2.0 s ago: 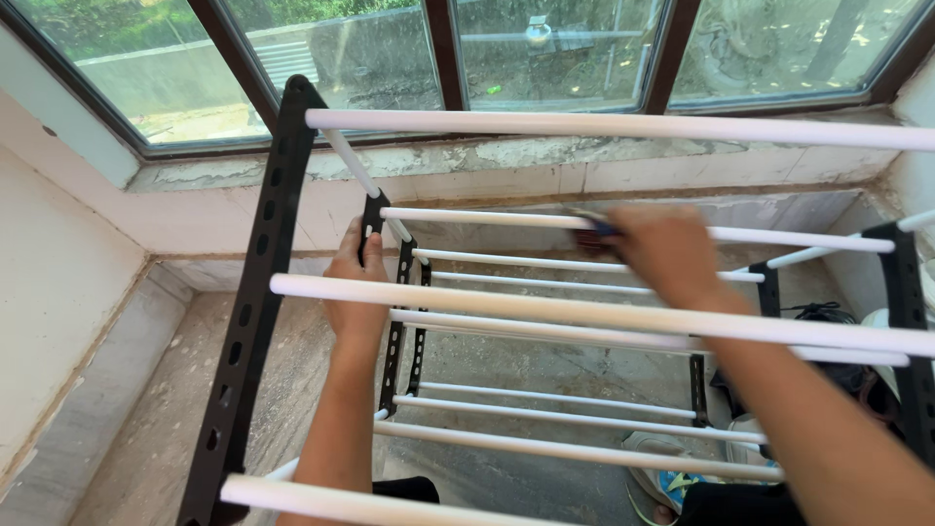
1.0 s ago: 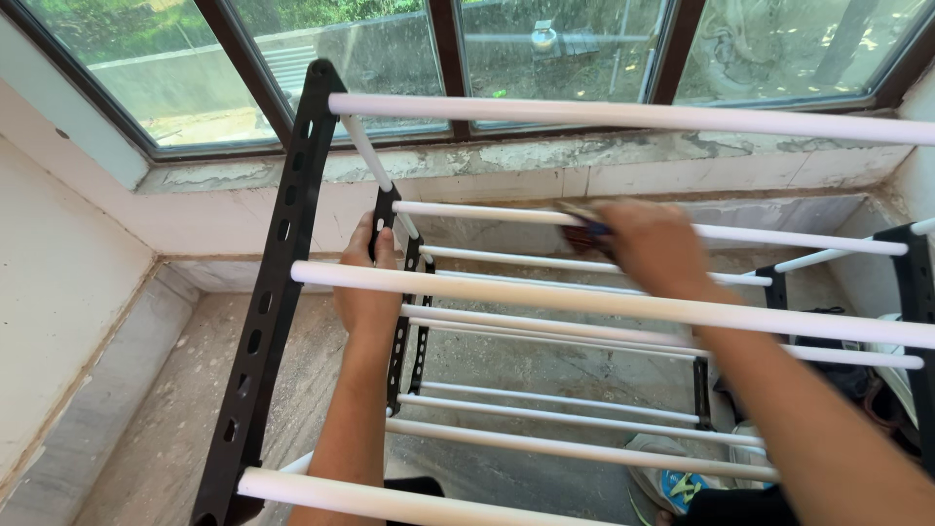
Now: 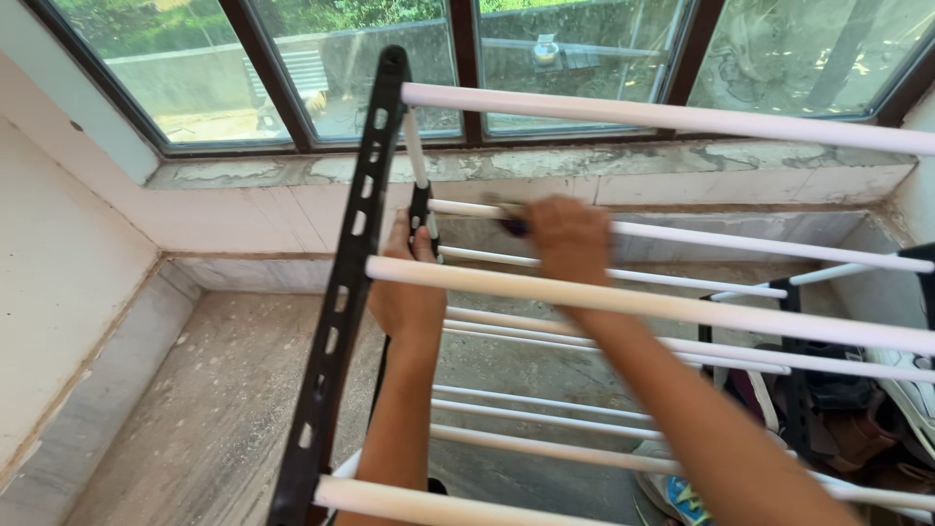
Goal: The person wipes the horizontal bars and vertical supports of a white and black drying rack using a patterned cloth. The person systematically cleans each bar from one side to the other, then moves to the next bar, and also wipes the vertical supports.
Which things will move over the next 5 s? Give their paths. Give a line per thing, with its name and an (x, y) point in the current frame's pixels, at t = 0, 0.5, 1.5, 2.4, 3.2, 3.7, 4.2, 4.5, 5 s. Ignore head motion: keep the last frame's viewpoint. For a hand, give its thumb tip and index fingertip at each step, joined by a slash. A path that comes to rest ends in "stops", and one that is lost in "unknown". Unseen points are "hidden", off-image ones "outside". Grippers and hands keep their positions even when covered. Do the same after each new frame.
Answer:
patterned cloth: (514, 219) (572, 229) (676, 321) (711, 245) (576, 252) (650, 257) (777, 263) (729, 306) (673, 332)
white and black drying rack: (636, 314) (621, 315) (608, 308) (595, 275) (599, 260) (591, 261) (592, 234) (595, 245) (595, 266)
left hand: (422, 229)/(403, 212) (417, 231)/(400, 213) (397, 255)/(371, 224) (401, 279)/(394, 255) (408, 273)/(396, 239) (597, 330)/(595, 294) (603, 286)/(602, 277) (603, 309)/(583, 274) (458, 274)/(423, 248)
right hand: (536, 230)/(533, 212) (597, 228)/(593, 225) (705, 316)/(672, 290) (736, 255)/(720, 234) (577, 277)/(548, 237) (680, 261)/(650, 239) (812, 291)/(790, 244) (746, 311)/(729, 290) (670, 349)/(661, 335)

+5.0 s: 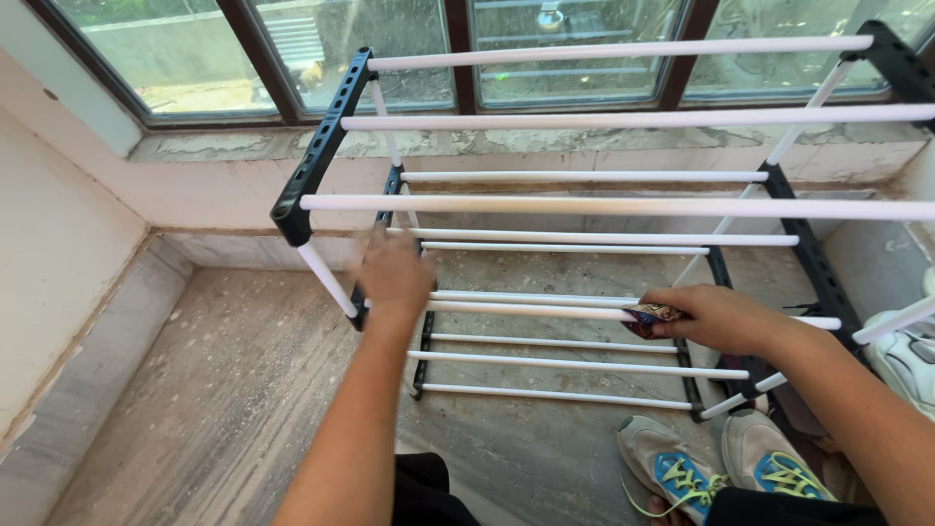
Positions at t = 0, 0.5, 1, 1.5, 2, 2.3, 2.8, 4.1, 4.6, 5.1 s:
patterned cloth: (653, 316) (663, 263) (799, 233) (638, 260) (610, 266) (624, 274) (608, 271) (583, 244) (789, 181) (754, 268)
white and black drying rack: (577, 248) (574, 219) stops
left hand: (438, 257)/(403, 230) (432, 252)/(389, 227) (464, 241)/(421, 205) (607, 234)/(602, 225) (583, 233)/(594, 234) (577, 235)/(592, 235) (591, 240)/(596, 238) (575, 238)/(579, 222) (539, 227)/(551, 202) (419, 203)/(384, 174)
right hand: (649, 333)/(642, 318) (679, 272)/(661, 253) (824, 199)/(817, 205) (677, 226)/(657, 214) (632, 253)/(632, 214) (642, 248)/(634, 226) (630, 240)/(631, 224) (595, 272)/(596, 249) (813, 221)/(808, 184) (775, 274)/(759, 248)

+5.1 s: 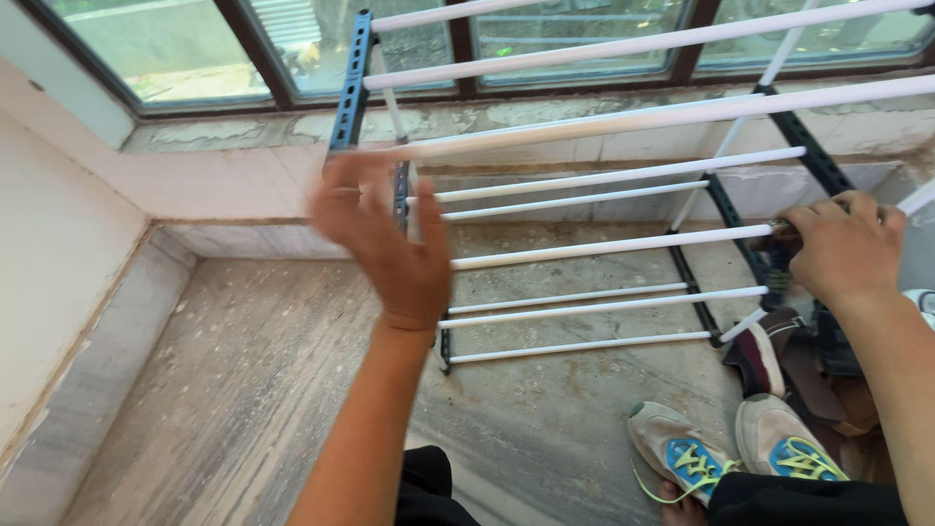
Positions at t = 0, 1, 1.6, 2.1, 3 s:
patterned cloth: (783, 245) (495, 273) (837, 247) (563, 253) (803, 246)
left hand: (422, 180)/(382, 149) (347, 203)/(382, 223) (337, 179)/(374, 201) (350, 180)/(384, 202) (342, 181)/(374, 197)
right hand: (806, 252)/(789, 224) (431, 285)/(429, 263) (753, 266)/(767, 248) (519, 278)/(504, 241) (792, 254)/(796, 243)

